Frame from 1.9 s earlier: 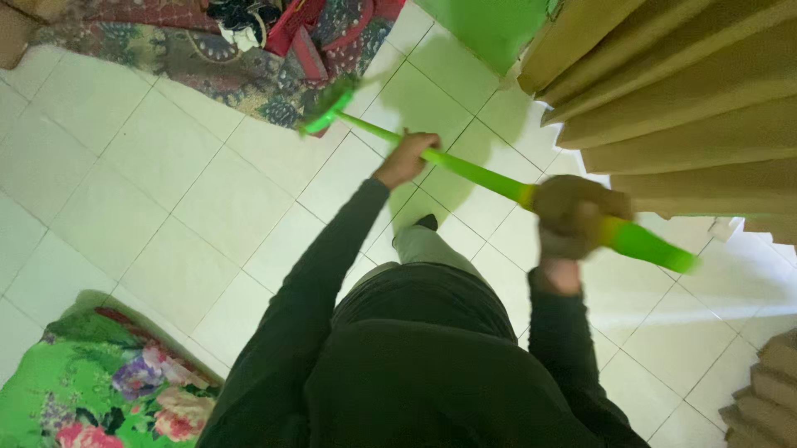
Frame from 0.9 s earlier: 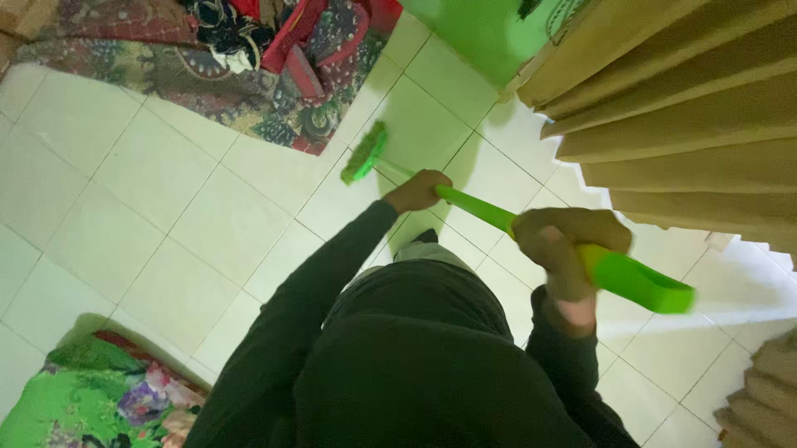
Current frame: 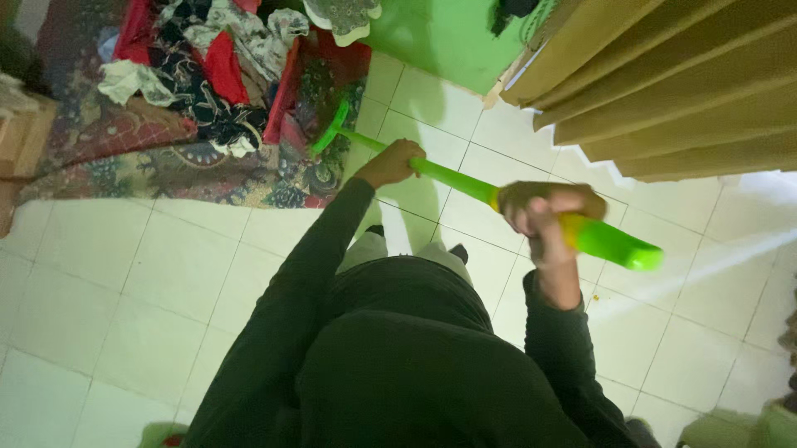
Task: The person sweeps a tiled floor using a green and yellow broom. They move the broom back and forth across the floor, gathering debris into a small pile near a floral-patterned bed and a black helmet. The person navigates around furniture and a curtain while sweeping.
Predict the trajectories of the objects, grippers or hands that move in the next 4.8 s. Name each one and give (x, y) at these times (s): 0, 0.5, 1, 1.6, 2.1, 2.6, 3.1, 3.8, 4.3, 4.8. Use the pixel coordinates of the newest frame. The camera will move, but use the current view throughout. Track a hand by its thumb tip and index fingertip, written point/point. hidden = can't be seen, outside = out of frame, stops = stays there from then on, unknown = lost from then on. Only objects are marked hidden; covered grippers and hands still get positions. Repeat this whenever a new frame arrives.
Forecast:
green and yellow broom: (438, 173) (449, 185) (456, 154) (428, 154) (468, 193) (428, 159) (438, 175) (473, 230) (498, 296) (513, 325)
left hand: (421, 171)/(419, 176) (436, 186)/(435, 192) (439, 146)/(444, 147) (437, 157)/(419, 149) (462, 198)/(454, 197) (427, 152)/(424, 150) (435, 174)/(436, 167) (474, 209)/(464, 207) (483, 266)/(480, 259) (499, 298)/(492, 286)
right hand: (543, 205)/(559, 234) (557, 193)/(569, 235) (565, 208)/(557, 236) (456, 163)/(451, 193) (564, 211)/(562, 242) (448, 185)/(454, 210) (476, 203)/(475, 233) (529, 279)/(542, 307) (584, 387)/(598, 396) (624, 413)/(637, 420)

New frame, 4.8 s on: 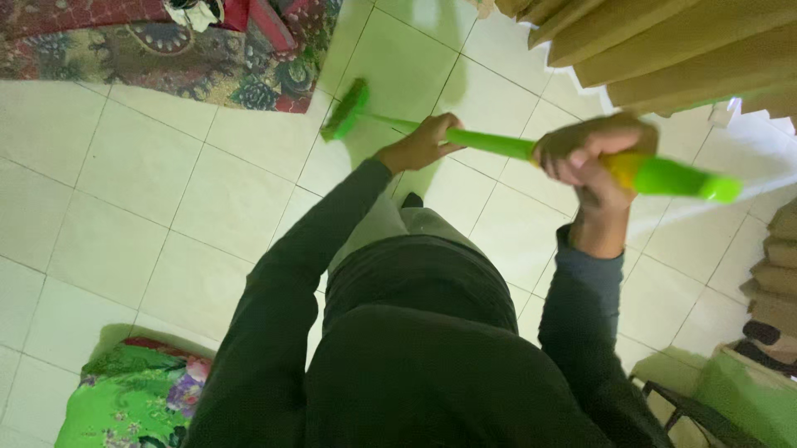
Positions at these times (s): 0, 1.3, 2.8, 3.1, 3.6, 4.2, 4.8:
green and yellow broom: (471, 139) (493, 118) outside outside (551, 29) (670, 131) (660, 184)
left hand: (464, 147)/(458, 135) (471, 135)/(478, 139) (505, 12)/(527, 15) outside/(477, 2) (514, 51)/(521, 64) (598, 157)/(609, 171) (594, 198)/(592, 195)
right hand: (576, 153)/(590, 177) (572, 95)/(587, 122) outside outside (634, 20)/(617, 55) outside outside

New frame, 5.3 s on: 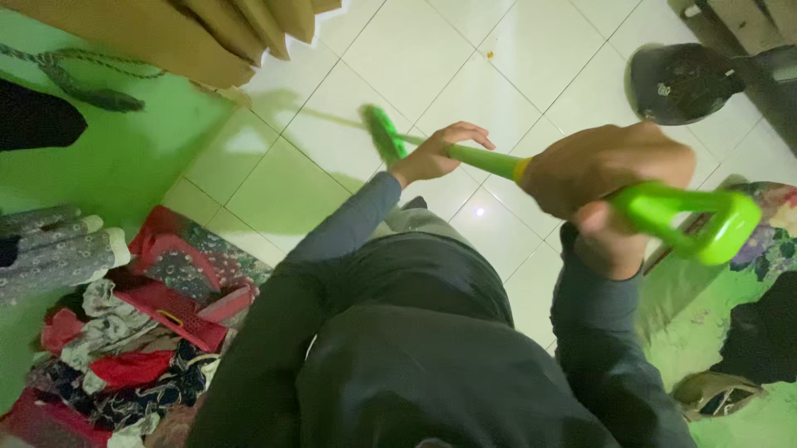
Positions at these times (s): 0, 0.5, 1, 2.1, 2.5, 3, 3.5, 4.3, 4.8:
green and yellow broom: (472, 156) (473, 127) (487, 32) outside outside outside outside outside outside
left hand: (467, 156)/(488, 153) (471, 126)/(493, 130) (478, 75)/(502, 75) (402, 27)/(418, 30) (473, 17)/(480, 20) (454, 5)/(466, 5) (416, 8)/(431, 9) (531, 4)/(547, 2) outside
right hand: (589, 219)/(603, 217) (457, 208)/(485, 190) (575, 69)/(583, 65) outside outside outside outside outside outside

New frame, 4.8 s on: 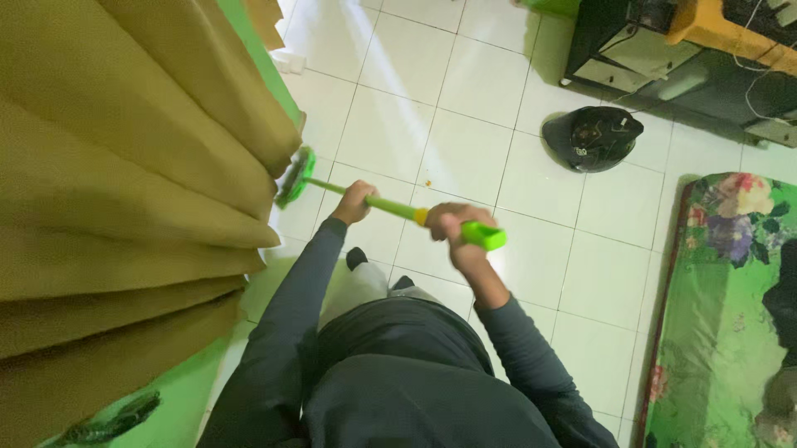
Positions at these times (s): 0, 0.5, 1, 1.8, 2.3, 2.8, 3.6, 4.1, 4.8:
green and yellow broom: (386, 205) (420, 205) (434, 187) (382, 159) (405, 145) (420, 159) (417, 41) (460, 27) outside
left hand: (372, 198)/(378, 197) (412, 214)/(414, 216) (429, 199)/(418, 199) (377, 166)/(387, 160) (405, 161)/(417, 158) (433, 183)/(443, 176) (424, 77)/(425, 67) (461, 89)/(457, 83) (452, 52)/(441, 47)
right hand: (450, 210)/(449, 232) (507, 191)/(513, 223) (554, 180)/(548, 203) (455, 154)/(453, 174) (480, 100)/(490, 138) (463, 107)/(481, 140) outside/(445, 18) outside outside

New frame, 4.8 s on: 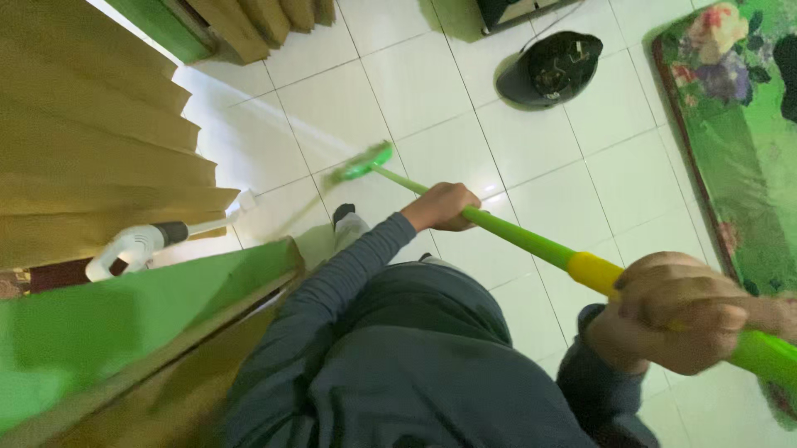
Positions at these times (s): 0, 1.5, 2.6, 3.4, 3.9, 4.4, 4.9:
green and yellow broom: (489, 221) (408, 178) (222, 64) (234, 1) outside outside outside
left hand: (478, 221)/(461, 220) (422, 202)/(420, 194) (253, 79)/(252, 77) (268, 58)/(277, 54) (278, 25)/(282, 20) (296, 34)/(302, 28) (368, 66)/(375, 77)
right hand: (728, 314)/(671, 315) (459, 252)/(462, 267) (215, 98)/(253, 116) outside outside outside outside

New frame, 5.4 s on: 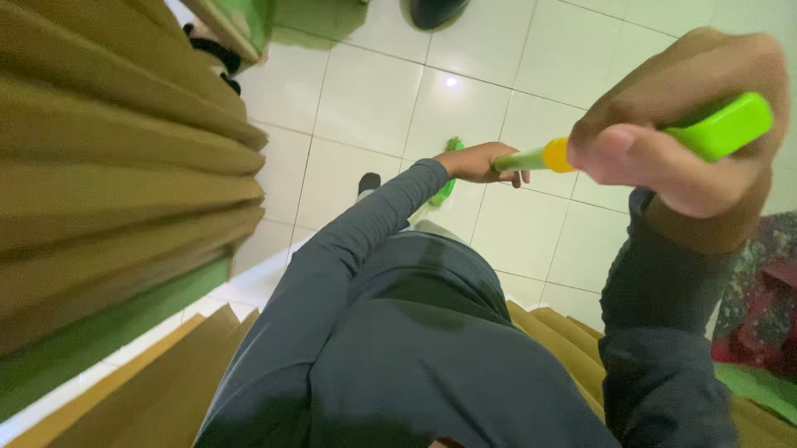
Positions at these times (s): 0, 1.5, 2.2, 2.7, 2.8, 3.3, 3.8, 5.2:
green and yellow broom: (519, 162) (370, 33) (495, 98) (554, 143) (571, 161) (599, 130) (549, 105) (691, 173)
left hand: (513, 177)/(523, 181) (360, 49)/(371, 49) (460, 108)/(473, 119) (511, 152)/(520, 161) (526, 169)/(534, 178) (552, 138)/(558, 142) (510, 107)/(518, 117) (605, 191)/(612, 200)
right hand: (607, 132)/(612, 156) (413, 46)/(431, 67) (596, 136)/(584, 166) (680, 205)/(651, 232) (725, 229)/(685, 257) (719, 234)/(683, 259) (621, 138)/(600, 155) outside

